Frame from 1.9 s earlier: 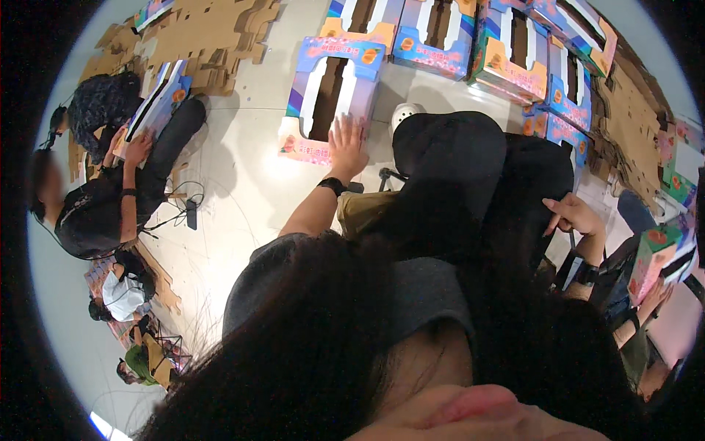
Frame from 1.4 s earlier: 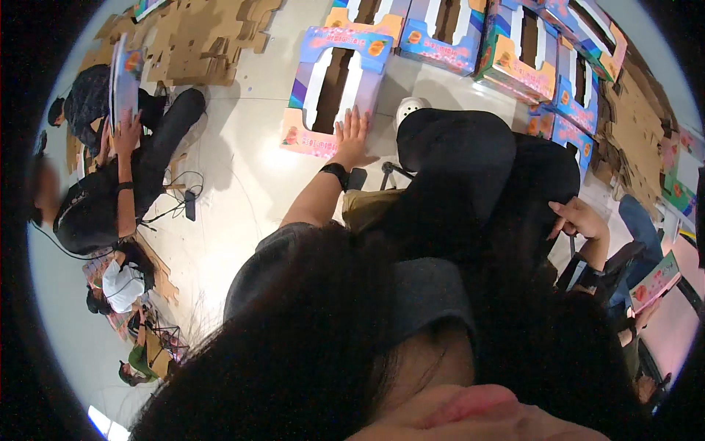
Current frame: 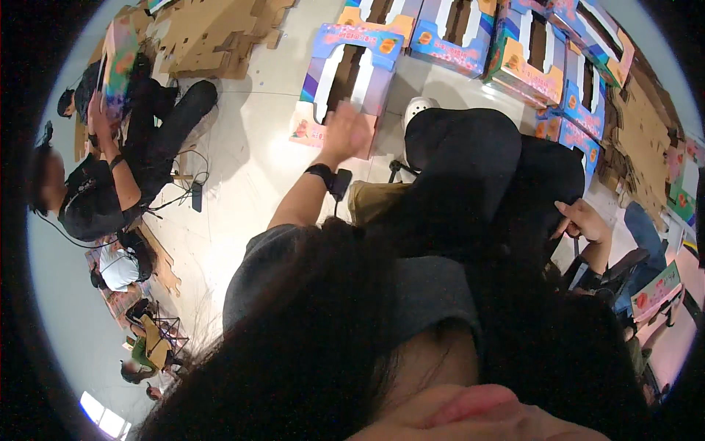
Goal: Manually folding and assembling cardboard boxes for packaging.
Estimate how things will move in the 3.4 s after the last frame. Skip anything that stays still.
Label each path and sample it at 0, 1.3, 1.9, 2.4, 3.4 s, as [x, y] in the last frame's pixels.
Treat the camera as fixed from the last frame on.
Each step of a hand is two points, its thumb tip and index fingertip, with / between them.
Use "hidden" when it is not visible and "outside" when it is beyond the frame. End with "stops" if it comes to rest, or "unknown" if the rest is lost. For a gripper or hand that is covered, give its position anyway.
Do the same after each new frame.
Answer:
left hand: [362, 137]/[350, 107] [320, 105]/[319, 101] [500, 148]/[508, 120] [585, 173]/[595, 153] [558, 215]/[555, 208]
right hand: [558, 202]/[557, 231] [550, 197]/[547, 222] [553, 192]/[551, 216] [578, 191]/[574, 204] [529, 118]/[530, 87]

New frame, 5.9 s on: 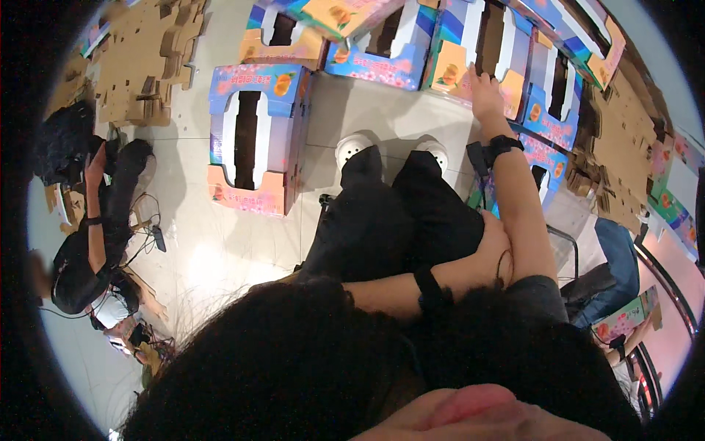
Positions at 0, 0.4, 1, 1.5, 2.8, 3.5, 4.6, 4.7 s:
blue fruit carton with orange end: [331, 9] [331, 9] [331, 9] [331, 9] outside outside outside outside
right hand: [479, 92]/[471, 64] [467, 109]/[468, 69] [426, 62]/[398, 28] [408, 35]/[375, 13] [359, 41]/[342, 18] [380, 84]/[370, 26] [461, 317]/[470, 332] [459, 318]/[469, 332]

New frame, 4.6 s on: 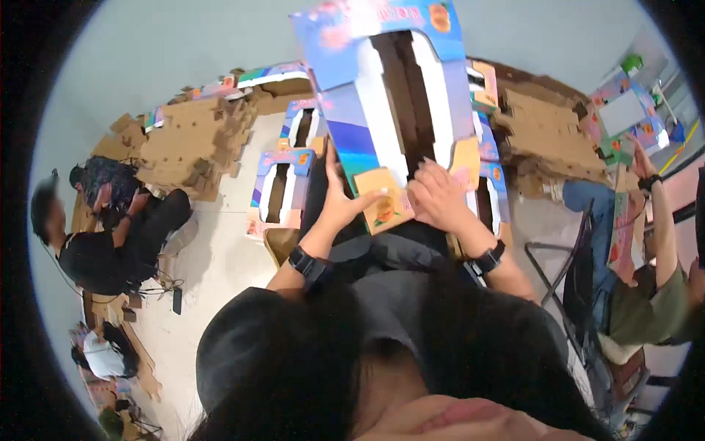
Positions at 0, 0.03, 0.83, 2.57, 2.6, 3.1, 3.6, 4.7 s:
blue fruit carton with orange end: [407, 105] [405, 105] [409, 108] [500, 195] [501, 195] [493, 200] [486, 187] [477, 177]
left hand: [383, 194]/[331, 145] [381, 194]/[333, 145] [386, 183]/[343, 140] [388, 194]/[386, 179] [389, 193]/[386, 179] stops
right hand: [418, 204]/[415, 185] [416, 204]/[414, 185] [482, 188]/[465, 177] [536, 245]/[528, 237] [535, 244]/[528, 237] [519, 228]/[529, 239] [465, 210]/[470, 206] [463, 206]/[472, 205]

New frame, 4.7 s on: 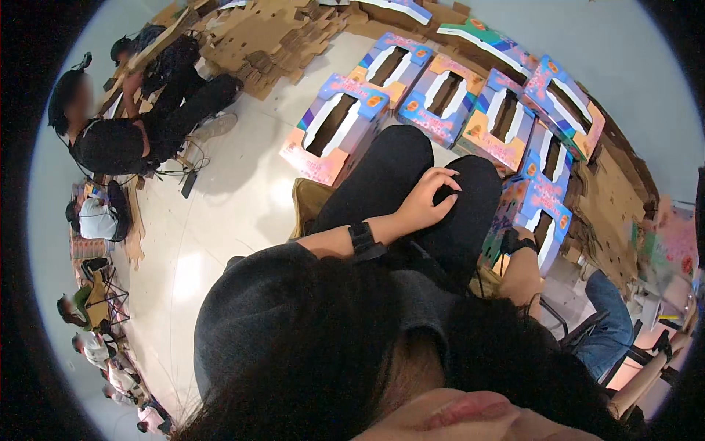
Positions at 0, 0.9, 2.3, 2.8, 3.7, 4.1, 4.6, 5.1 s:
left hand: [454, 199]/[456, 189] [453, 200]/[456, 179] [325, 167]/[320, 155] [334, 175]/[328, 153] [346, 178]/[327, 149] [342, 182]/[324, 148] stops
right hand: [505, 231]/[513, 234] [500, 165]/[514, 165] [415, 223]/[415, 227] [417, 233]/[414, 243] [414, 233]/[409, 244] stops

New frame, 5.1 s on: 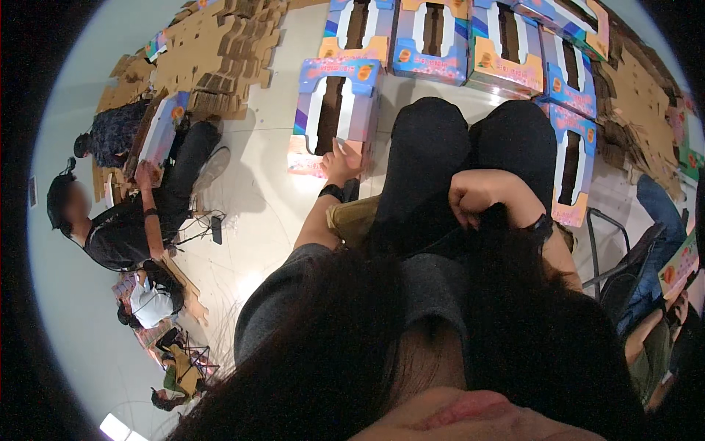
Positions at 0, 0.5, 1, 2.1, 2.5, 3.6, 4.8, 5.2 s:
blue fruit carton with pink end: [329, 114] [323, 93] [326, 17] [625, 103] [574, 129] [537, 193] [619, 96] [625, 154]
left hand: [365, 169]/[331, 139] [353, 131]/[320, 118] [356, 131]/[306, 111] [547, 217]/[564, 167] [420, 99]/[349, 6] [407, 198]/[389, 124] [527, 186]/[517, 61] [482, 139]/[490, 121]
right hand: [471, 214]/[466, 225] [470, 207]/[464, 218] [457, 169]/[450, 163] [585, 184]/[606, 145] [611, 230]/[640, 162] unknown

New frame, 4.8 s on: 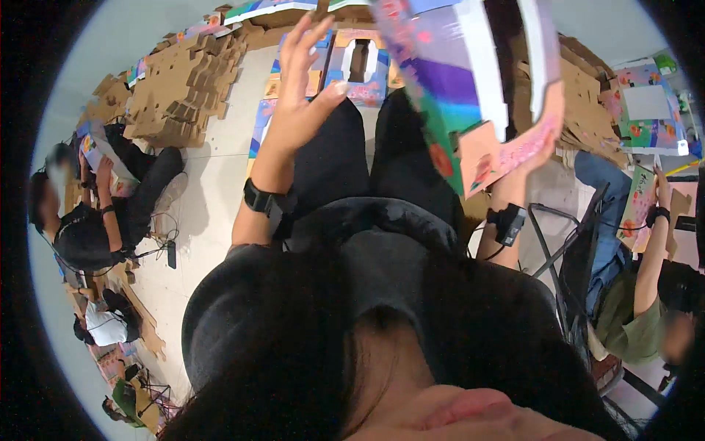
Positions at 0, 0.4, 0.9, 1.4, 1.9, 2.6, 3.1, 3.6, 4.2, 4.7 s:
blue fruit carton with pink end: [509, 66] [536, 122] [506, 157] stops
left hand: [349, 90]/[326, 25] [356, 107]/[359, 92] [306, 110]/[298, 99] [325, 106]/[319, 99] [309, 111]/[302, 104] [314, 114]/[310, 108] [312, 114]/[309, 110] stops
right hand: [549, 134]/[541, 117] [574, 191]/[570, 178] [538, 210]/[526, 203] [495, 176]/[523, 173] [471, 174]/[501, 159] [471, 172]/[501, 157] [470, 172]/[503, 154] [469, 190]/[493, 150] [472, 191]/[494, 151] [474, 182]/[494, 151]

